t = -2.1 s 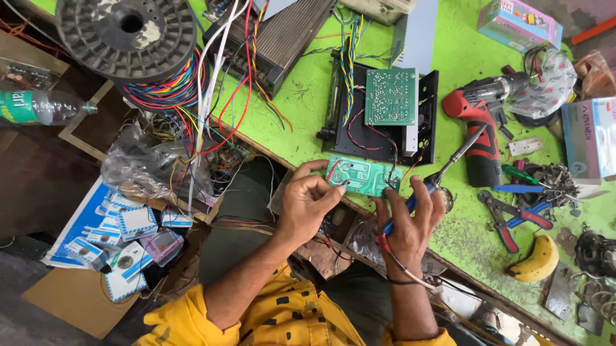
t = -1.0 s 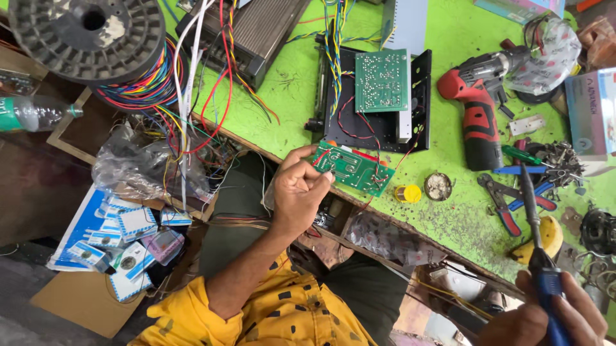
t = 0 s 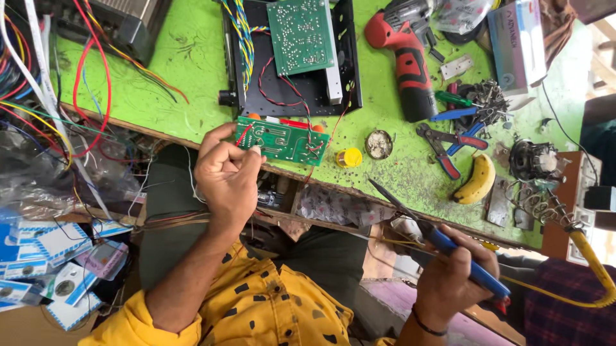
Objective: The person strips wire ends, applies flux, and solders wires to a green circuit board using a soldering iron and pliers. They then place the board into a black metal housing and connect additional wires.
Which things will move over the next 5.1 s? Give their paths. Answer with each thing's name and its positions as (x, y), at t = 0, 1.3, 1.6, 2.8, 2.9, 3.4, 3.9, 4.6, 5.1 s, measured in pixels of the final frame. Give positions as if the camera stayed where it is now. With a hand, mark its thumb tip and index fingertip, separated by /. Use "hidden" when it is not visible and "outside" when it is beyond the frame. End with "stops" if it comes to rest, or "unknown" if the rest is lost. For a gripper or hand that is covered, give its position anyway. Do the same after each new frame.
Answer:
narrow green circuit board: (282, 141) (292, 143) (291, 142) (282, 134) (281, 133) (280, 131) (277, 130) (273, 126) (272, 124)
blue-handled soldering iron: (438, 237) (427, 224) (426, 223) (361, 203) (347, 196) (343, 194) (342, 192) (337, 190) (337, 188)
short red wire: (244, 135) (254, 137) (254, 136) (243, 129) (242, 127) (241, 127) (239, 126) (234, 123) (232, 121)
left hand: (258, 149)/(250, 162) (267, 149)/(260, 164) (267, 150)/(261, 164) (267, 143)/(258, 160) (268, 143)/(259, 159) (269, 141)/(259, 159) (266, 140)/(258, 157) (263, 138)/(255, 155) (262, 136)/(254, 153)
right hand: (465, 253)/(460, 244) (455, 234)/(451, 228) (455, 233)/(451, 228) (373, 230)/(388, 213) (357, 221)/(371, 204) (355, 216)/(368, 200) (355, 211)/(365, 196) stops

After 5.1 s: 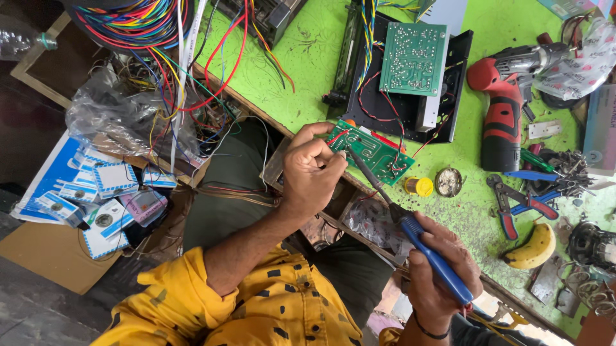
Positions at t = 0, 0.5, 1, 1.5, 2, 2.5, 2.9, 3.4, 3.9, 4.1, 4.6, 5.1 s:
narrow green circuit board: (370, 153) (368, 149) (365, 141) (357, 155) stops
blue-handled soldering iron: (410, 226) (416, 226) (586, 314) outside outside outside stops
green-handled screwdriver: (538, 161) (538, 161) (538, 161) (538, 161) (538, 161) (538, 161) outside outside outside (580, 206) (414, 261) (387, 269)
short red wire: (336, 139) (333, 135) (330, 126) (297, 170) stops
short black wire: hidden hidden hidden hidden hidden hidden (191, 202) (266, 208) (294, 220) (290, 222) (308, 236) (296, 223)
left hand: (343, 155)/(332, 168) (339, 151)/(327, 165) (336, 147)/(322, 158) (273, 144)/(270, 146) (240, 154)/(232, 157) (281, 187)/(285, 176) (222, 197)/(231, 184) (295, 212)/(297, 197) (318, 227)/(322, 211) (314, 229)/(316, 214) (341, 247)/(349, 238) (323, 235)/(332, 232)
right hand: (412, 247)/(427, 236) (419, 250)/(434, 236) (570, 307)/(585, 304) outside outside (570, 190)/(574, 193) outside outside (610, 186)/outside outside (376, 254)/(380, 246) (363, 256)/(371, 247)

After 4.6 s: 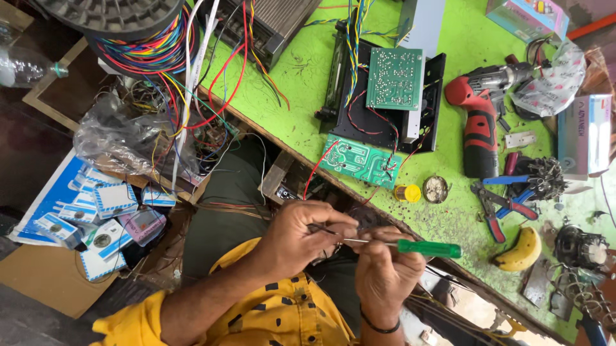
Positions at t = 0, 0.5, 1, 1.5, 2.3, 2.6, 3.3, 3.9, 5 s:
narrow green circuit board: (360, 161) (360, 161) (360, 161) (355, 134) (329, 71) stops
green-handled screwdriver: (409, 247) (388, 254) (403, 244) (376, 186) (377, 170) (377, 168) (380, 165) (376, 162) (383, 159)
short black wire: (321, 229) (311, 218) hidden hidden (315, 139) (319, 137) (321, 133) stops
left hand: (349, 236)/(355, 230) (333, 227)/(341, 226) (325, 199)/(327, 189) (335, 157)/(329, 116) (336, 150)/(331, 105) (341, 146)/(334, 103) (341, 143)/(335, 101) (341, 141)/(335, 101) (345, 138)/(337, 97)
right hand: (377, 244)/(381, 238) (367, 245)/(373, 238) (386, 231)/(384, 230) (358, 166)/(357, 151) (355, 151)/(356, 145) (357, 151)/(357, 141) (360, 143)/(361, 139) (357, 141)/(358, 134) (360, 140)/(361, 132)

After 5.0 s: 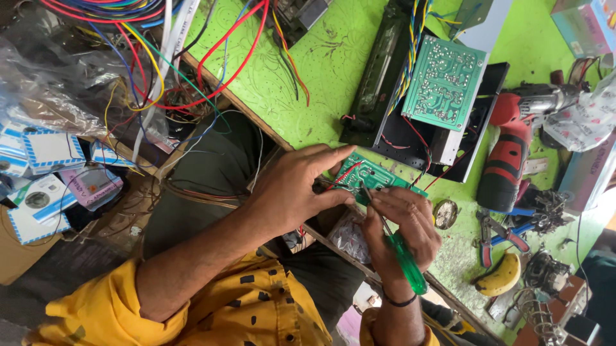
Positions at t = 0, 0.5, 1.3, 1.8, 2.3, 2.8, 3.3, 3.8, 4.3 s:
green-handled screwdriver: (398, 244) (397, 243) (399, 244) (397, 248) (399, 249) (413, 244) (426, 228) (432, 224) (433, 226)
right hand: (371, 204)/(376, 198) (373, 203)/(377, 198) (376, 203)/(380, 199) (375, 203)/(379, 201) (376, 206)/(382, 205) (383, 208)/(387, 204) (386, 204)/(389, 195) (390, 206)/(391, 196) (391, 206)/(393, 195)

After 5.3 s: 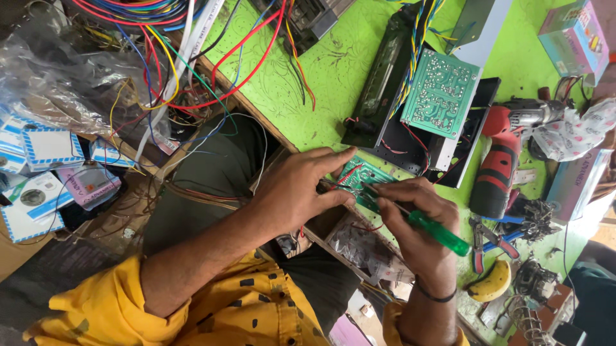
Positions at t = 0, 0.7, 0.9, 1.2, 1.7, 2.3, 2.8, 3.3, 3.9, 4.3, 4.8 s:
green-handled screwdriver: (420, 220) (410, 233) (410, 233) (409, 231) (412, 231) (510, 284) (468, 269) (447, 262) (455, 259) (471, 269) (388, 297)
short black wire: (332, 185) (334, 184) (335, 185) (335, 185) (335, 186) (311, 240) (293, 282) (295, 283) (292, 276) (289, 267) (319, 277)
left hand: (353, 202)/(354, 145) (354, 201)/(355, 144) (353, 201)/(355, 145) (354, 201)/(355, 143) (354, 202)/(355, 144) (358, 206)/(353, 147) (282, 269)/(284, 266) (288, 281)/(288, 278) (288, 280)/(287, 276) (289, 273)/(288, 270) (322, 277)/(317, 278)
right hand: (381, 203)/(383, 191) (378, 204)/(380, 198) (379, 203)/(381, 197) (380, 202)/(382, 196) (379, 205)/(381, 197) (498, 252)/(510, 249) (462, 253)/(460, 251) (444, 254)/(448, 254) (449, 254)/(454, 255) (468, 260)/(473, 258) (386, 273)/(400, 287)

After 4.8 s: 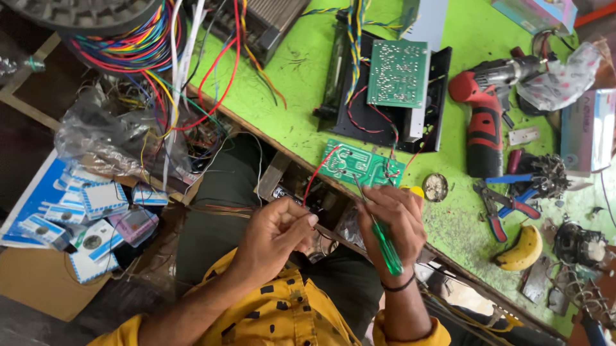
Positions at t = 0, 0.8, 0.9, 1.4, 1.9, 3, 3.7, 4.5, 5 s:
blue-handled soldering iron: (590, 329) (590, 329) (590, 329) (590, 329) (590, 329) (554, 323) (483, 244) (484, 240) (499, 253)
green-handled screwdriver: (380, 235) (368, 214) (367, 213) (449, 246) (486, 226) (500, 233) stops
small yellow solder spool: (416, 193) (416, 193) (416, 193) (416, 193) (416, 193) (416, 193) (445, 252) (442, 221) (448, 216)
short black wire: (310, 222) (297, 202) (296, 203) (322, 189) hidden hidden hidden hidden hidden
left hand: (312, 220)/(308, 224) (298, 207)/(293, 216) (297, 207)/(294, 215) (319, 196)/(309, 197) (337, 187)/(324, 190) (432, 238)/(443, 216) (453, 275)/(448, 238) (433, 221)/(428, 204) (443, 226)/(440, 196)
right hand: (363, 202)/(373, 207) (348, 182)/(357, 185) (348, 181)/(357, 185) (438, 196)/(444, 204) (489, 247)/(500, 248) (530, 333)/(525, 325) (441, 255)/(454, 244) (441, 248)/(450, 243) (463, 261)/(468, 253)

